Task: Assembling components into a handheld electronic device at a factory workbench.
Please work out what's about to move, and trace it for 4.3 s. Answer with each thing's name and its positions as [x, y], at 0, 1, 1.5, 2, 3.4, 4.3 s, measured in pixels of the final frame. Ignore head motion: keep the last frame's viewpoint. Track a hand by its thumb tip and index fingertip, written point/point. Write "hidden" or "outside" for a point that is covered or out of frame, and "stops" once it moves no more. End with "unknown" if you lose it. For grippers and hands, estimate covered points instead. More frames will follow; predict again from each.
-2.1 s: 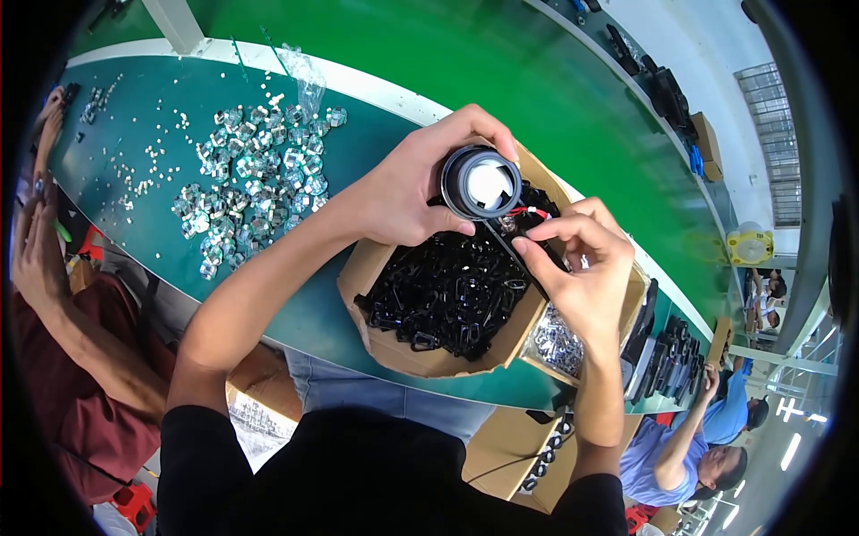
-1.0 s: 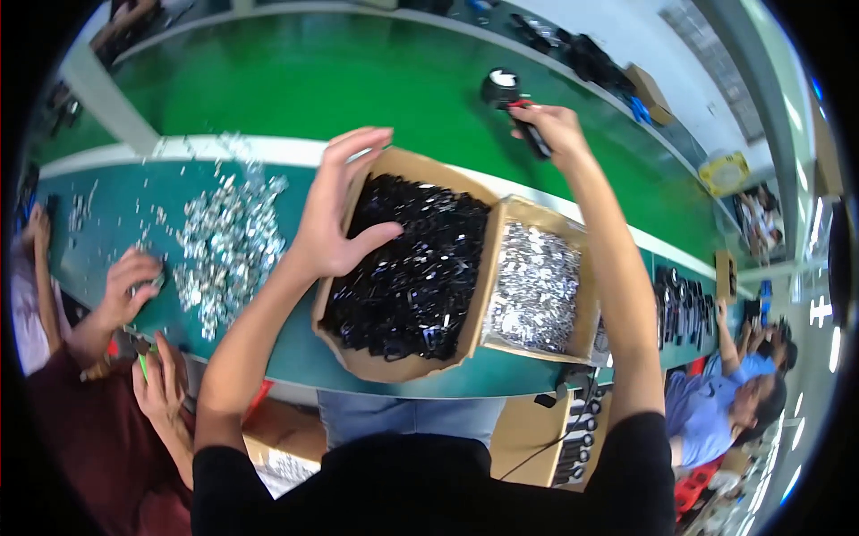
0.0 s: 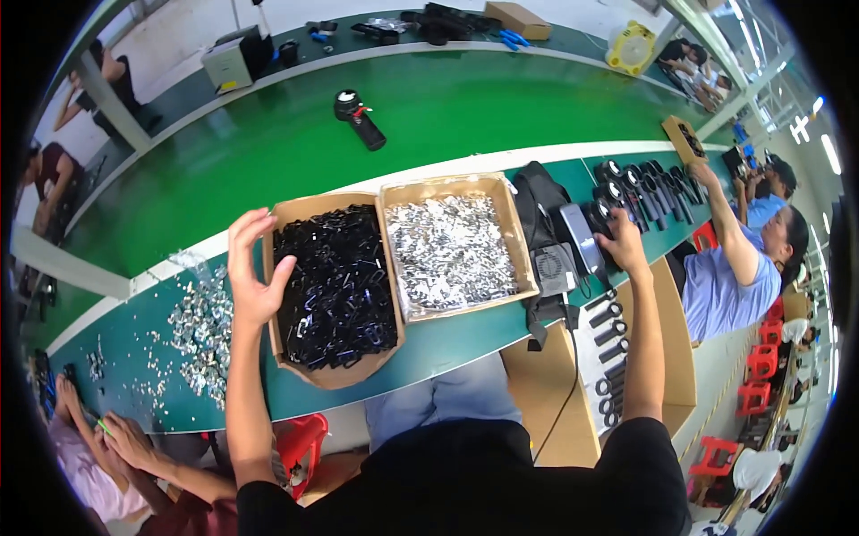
black handheld fan body with red wire: [605, 230] [323, 254] [286, 252] [290, 251] [264, 246] [263, 265]
left hand: [287, 257]/[266, 221] [310, 303]/[282, 222] [309, 275]/[281, 240] [318, 272]/[288, 235] [256, 231]/[247, 219] [270, 244]/[264, 228]
right hand: [594, 236]/[610, 210] [366, 254]/[360, 230] [319, 239]/[320, 217] [315, 244]/[314, 232] [328, 309]/[313, 298] [309, 261]/[290, 252]

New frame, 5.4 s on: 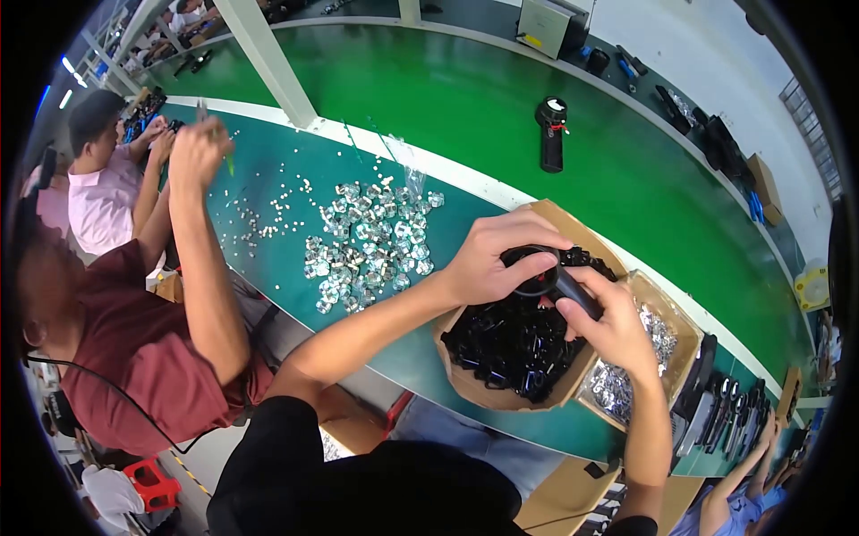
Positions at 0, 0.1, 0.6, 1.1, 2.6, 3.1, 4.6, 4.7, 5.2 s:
black handheld fan body with red wire: [550, 277] [555, 272] [550, 267] [542, 267] [558, 258] [568, 258] [548, 265] stops
small silver button piece: hidden hidden hidden hidden hidden hidden [576, 259] [569, 260] [552, 265]
left hand: [550, 260]/[561, 244] [553, 263]/[568, 237] [541, 282]/[559, 242] [537, 282]/[555, 242] [532, 264]/[539, 214] [542, 276]/[534, 230] [532, 288]/[540, 264] stops
right hand: [559, 304]/[556, 280] [560, 298]/[558, 275] [557, 296]/[555, 267] [553, 295]/[556, 268] [640, 310]/[644, 300] [620, 308]/[623, 300] [590, 267]/[591, 258] [578, 268]/[581, 259] [575, 286]/[570, 269]

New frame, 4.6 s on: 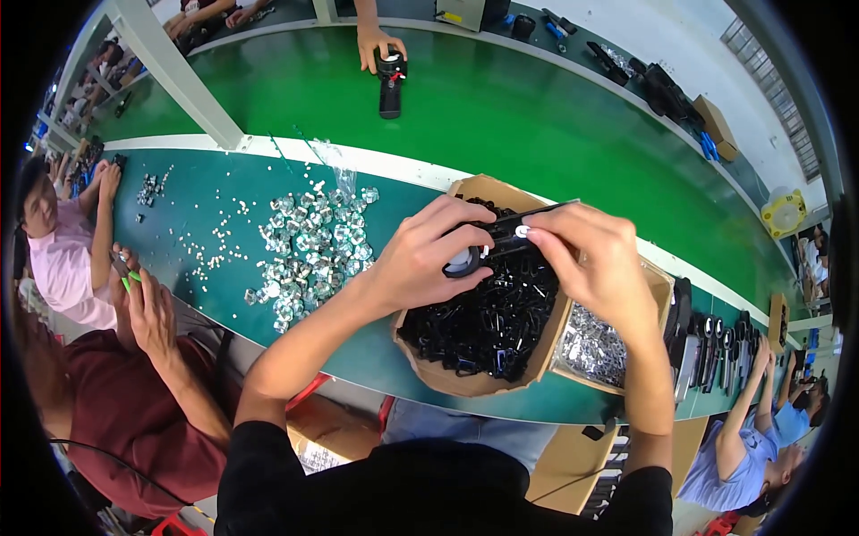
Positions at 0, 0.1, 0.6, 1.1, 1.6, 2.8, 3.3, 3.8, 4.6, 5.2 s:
black handheld fan body with red wire: [494, 241] [492, 242] [491, 246] [492, 245] [495, 244] [496, 254] [497, 260] [501, 268] [556, 142] [540, 132]
small silver button piece: [522, 230] [515, 233] [499, 241] [502, 245] hidden [503, 249] hidden hidden hidden hidden
left hand: [483, 267]/[485, 242] [484, 268]/[486, 244] [480, 266]/[485, 249] [485, 264]/[486, 247] [493, 264]/[492, 249] [482, 278]/[492, 259] [481, 280]/[490, 259] [489, 281]/[487, 261] [473, 249]/[471, 192] [474, 244]/[473, 194]
right hand: [538, 236]/[538, 226] [526, 240]/[527, 229] [528, 257]/[519, 242] [527, 252]/[528, 244] [549, 246]/[536, 230] [530, 271]/[518, 249] [525, 277]/[523, 258] [536, 256]/[552, 234] [571, 149]/[585, 155] [686, 366]/[699, 349]

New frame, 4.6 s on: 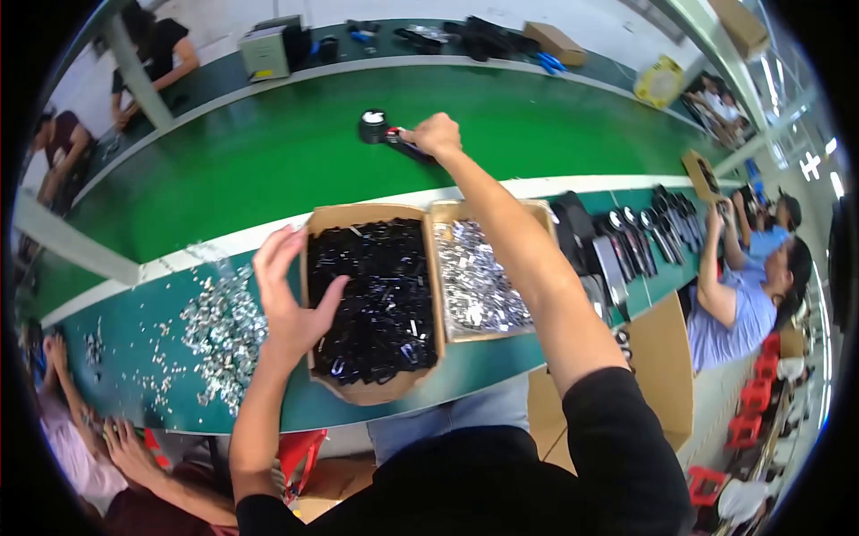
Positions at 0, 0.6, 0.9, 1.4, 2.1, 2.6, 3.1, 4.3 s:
black handheld fan body with red wire: [395, 137] [376, 136] stops
black handheld fan body with red wire: [611, 241] [623, 241] [613, 204] [299, 266] [318, 264] [365, 322] [325, 259] [308, 266]
left hand: [339, 274]/[302, 232] [337, 269]/[308, 232] [339, 273]/[310, 233] [341, 268]/[315, 237] [335, 283]/[334, 266] [364, 350]/[352, 270] [275, 253]/[295, 241] [300, 257]/[295, 246]
right hand: [411, 136]/[428, 134] [623, 266]/[629, 245] [624, 235]/[630, 202] [376, 269]/[358, 242] [369, 267]/[373, 250] [373, 292]/[376, 284] [390, 287]/[382, 275] [351, 267]/[349, 256]

